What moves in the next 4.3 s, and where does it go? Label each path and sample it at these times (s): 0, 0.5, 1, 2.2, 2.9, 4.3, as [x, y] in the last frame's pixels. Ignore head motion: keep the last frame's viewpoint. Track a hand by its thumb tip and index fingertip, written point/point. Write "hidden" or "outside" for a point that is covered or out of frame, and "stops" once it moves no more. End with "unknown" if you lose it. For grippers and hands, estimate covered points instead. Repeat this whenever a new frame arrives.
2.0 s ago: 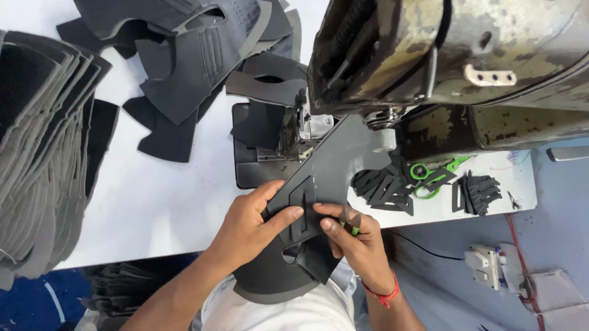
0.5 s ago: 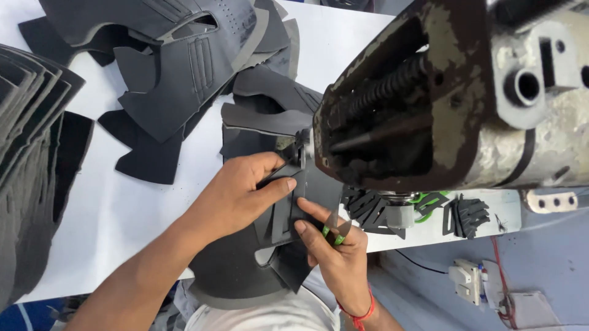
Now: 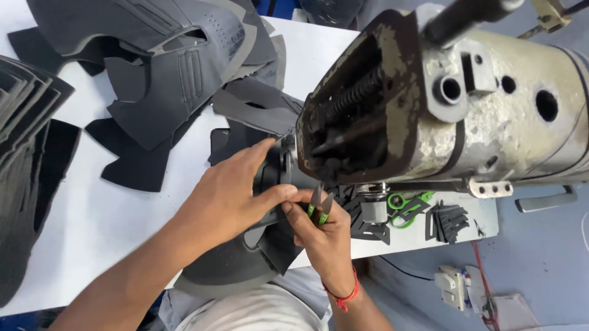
green thread snips: [319, 206] [318, 198] [322, 188] [313, 274] [298, 260] hidden
black shoe upper panel: [258, 221] [257, 198] [267, 174] [272, 162] [278, 161] [263, 166]
black shoe upper panel: [258, 109] [258, 109] [258, 109] [258, 109] hidden outside
small black slotted patch: [271, 179] [268, 157] [271, 141] [252, 159] stops
left hand: [286, 186]/[267, 140] [282, 176]/[262, 122] [271, 157]/[269, 117] [215, 171]/[223, 146] [253, 102]/[253, 95] [133, 133]/[145, 113]
right hand: [287, 206]/[284, 200] [288, 195]/[308, 188] [295, 175]/[293, 179] [280, 272]/[283, 264] [286, 267]/[289, 262] [203, 200]/[195, 214]

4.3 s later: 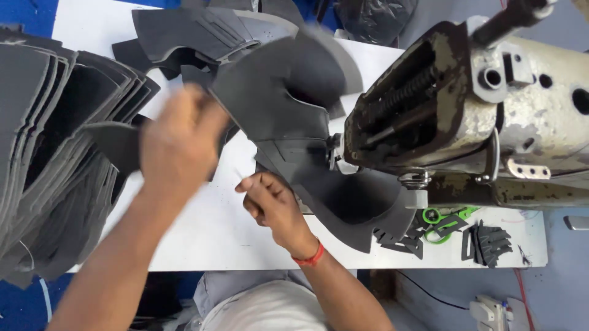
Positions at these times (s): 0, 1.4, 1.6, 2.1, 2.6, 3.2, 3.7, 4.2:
green thread snips: hidden [365, 204] [365, 200] [405, 219] [366, 216] [379, 203] hidden hidden
black shoe upper panel: [308, 156] [312, 188] [310, 179] [292, 174] [313, 191] [317, 194] [304, 183] [294, 178]
black shoe upper panel: [124, 143] [211, 145] stops
small black slotted patch: [299, 152] [323, 161] [323, 154] [304, 177] [334, 183] [337, 184] [332, 165] hidden
left hand: [212, 113]/[227, 96] [330, 187]/[312, 141] [328, 180]/[312, 130] [310, 220]/[304, 239] [310, 186]/[306, 146] [318, 199]/[309, 159] [318, 166]/[313, 130] [325, 138]/[334, 102]
right hand: [254, 180]/[245, 193] [346, 192]/[349, 185] [345, 187]/[345, 183] [384, 195]/[391, 194] [340, 203]/[349, 182] [357, 191]/[358, 187] [363, 190]/[357, 183] [370, 184]/[372, 172]

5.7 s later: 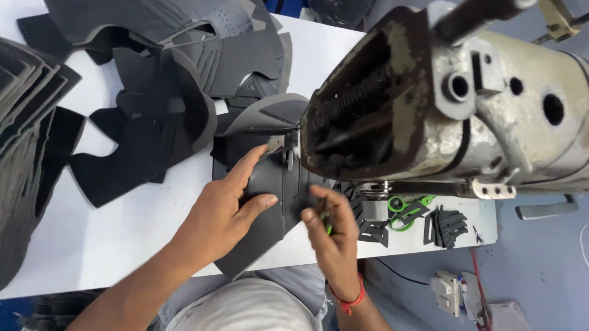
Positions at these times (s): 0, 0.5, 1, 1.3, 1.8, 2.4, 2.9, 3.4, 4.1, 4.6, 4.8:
green thread snips: [326, 221] [337, 195] [326, 203] [286, 246] [292, 247] [293, 245] [292, 244] stops
black shoe upper panel: [271, 188] [269, 173] [273, 137] [252, 138] stops
small black slotted patch: [293, 188] [290, 167] [294, 117] hidden hidden hidden hidden hidden hidden hidden hidden
left hand: [273, 201]/[262, 146] [271, 172]/[267, 126] [271, 144]/[272, 91] [184, 175]/[178, 162] [202, 251]/[194, 250] stops
right hand: [304, 214]/[309, 193] [315, 184]/[317, 185] [316, 193]/[309, 189] [279, 240]/[279, 234] [286, 243]/[285, 239] [285, 240]/[286, 238] [285, 240]/[286, 238] [285, 241]/[287, 238] [279, 237]/[283, 235] stops

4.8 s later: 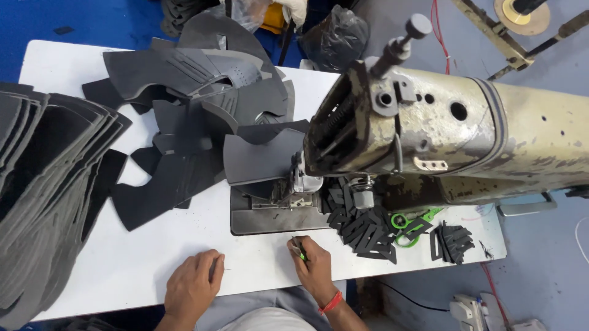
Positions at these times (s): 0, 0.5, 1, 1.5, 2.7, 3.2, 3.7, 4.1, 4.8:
green thread snips: [299, 249] [303, 244] hidden hidden [286, 263] [282, 265] [362, 262] [464, 321] [343, 281]
black shoe upper panel: hidden hidden hidden hidden outside [10, 230] [64, 241] [324, 258] [321, 246]
small black slotted patch: hidden hidden hidden hidden [265, 261] [260, 264] [340, 254] [432, 296] [311, 257]
left hand: [222, 261]/[213, 256] [224, 257]/[217, 254] [226, 249]/[217, 252] [228, 247]/[220, 249] [144, 270]/[137, 259] unknown
right hand: [291, 246]/[294, 244] [296, 242]/[297, 240] [372, 194]/[362, 198] [370, 149]/[371, 144] [269, 271]/[270, 272] [263, 275]/[265, 274] [342, 260]/[342, 255] [438, 302]/[454, 288] [320, 277]/[325, 261]

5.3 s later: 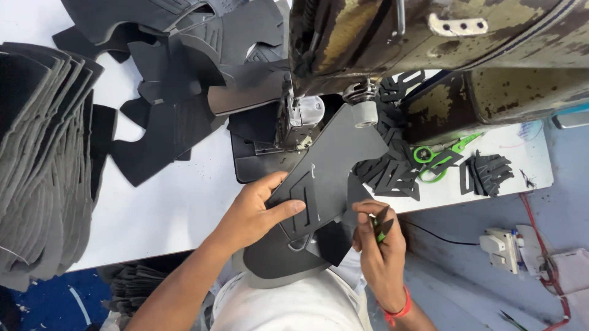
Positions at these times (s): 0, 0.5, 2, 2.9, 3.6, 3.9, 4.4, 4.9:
green thread snips: [381, 226] [370, 227] [346, 219] [334, 178] [331, 152] [328, 142] [325, 124] [427, 230]
black shoe upper panel: [318, 193] [330, 196] [318, 191] [267, 148] [264, 141] [262, 124] [259, 92] [252, 71]
small black slotted patch: [304, 202] [321, 207] [306, 201] [270, 129] [268, 110] [265, 94] [261, 62] [237, 60]
left hand: [302, 206]/[306, 184] [311, 209]/[313, 187] [307, 193]/[297, 178] [287, 127]/[281, 134] [293, 130]/[273, 90] [291, 118]/[270, 75] [277, 104]/[271, 57] [270, 106]/[250, 85]
right hand: [361, 217]/[357, 212] [351, 223]/[345, 206] [322, 221]/[317, 204] [304, 179]/[302, 158] [300, 152]/[317, 145] [299, 142]/[318, 136] [298, 114]/[304, 111] [393, 206]/[410, 204]

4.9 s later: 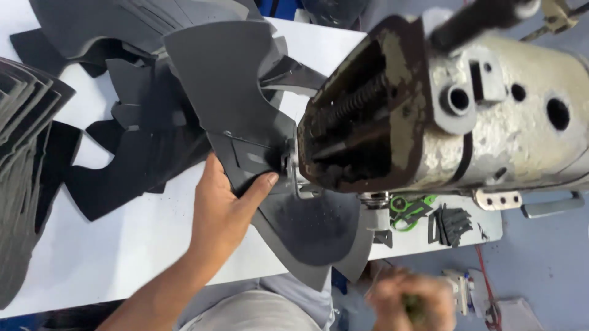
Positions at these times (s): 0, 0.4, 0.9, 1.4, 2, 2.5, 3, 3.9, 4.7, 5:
green thread snips: [413, 308] [307, 309] [306, 284] [273, 249] [230, 202] hidden hidden [333, 247] [325, 225] [324, 210]
black shoe upper panel: hidden hidden hidden [190, 99] [189, 231] [189, 246] [190, 254] [212, 63] stops
black shoe upper panel: [267, 165] [268, 162] [268, 158] [271, 170] [253, 183] [256, 182] [253, 184] [267, 209] [263, 209] [261, 195]
small black slotted patch: [253, 156] [252, 154] [251, 151] [256, 155] [244, 182] [242, 180] [239, 183] [285, 204] [273, 189] [272, 171]
left hand: [271, 175]/[251, 146] [271, 164]/[252, 136] [268, 159]/[249, 130] [212, 141]/[198, 94] [185, 206]/[167, 155] [185, 218]/[173, 170] [182, 227]/[169, 180] [271, 209]/[255, 153] [284, 214]/[265, 161] [282, 196]/[263, 143]
right hand: [382, 276]/[399, 278] [280, 307]/[285, 297] [278, 287]/[281, 280] [288, 265]/[272, 264] [225, 219]/[228, 207] [206, 211]/[207, 210] [206, 203]/[207, 209] [314, 229]/[333, 195] [300, 218]/[317, 189] [301, 199]/[307, 187]

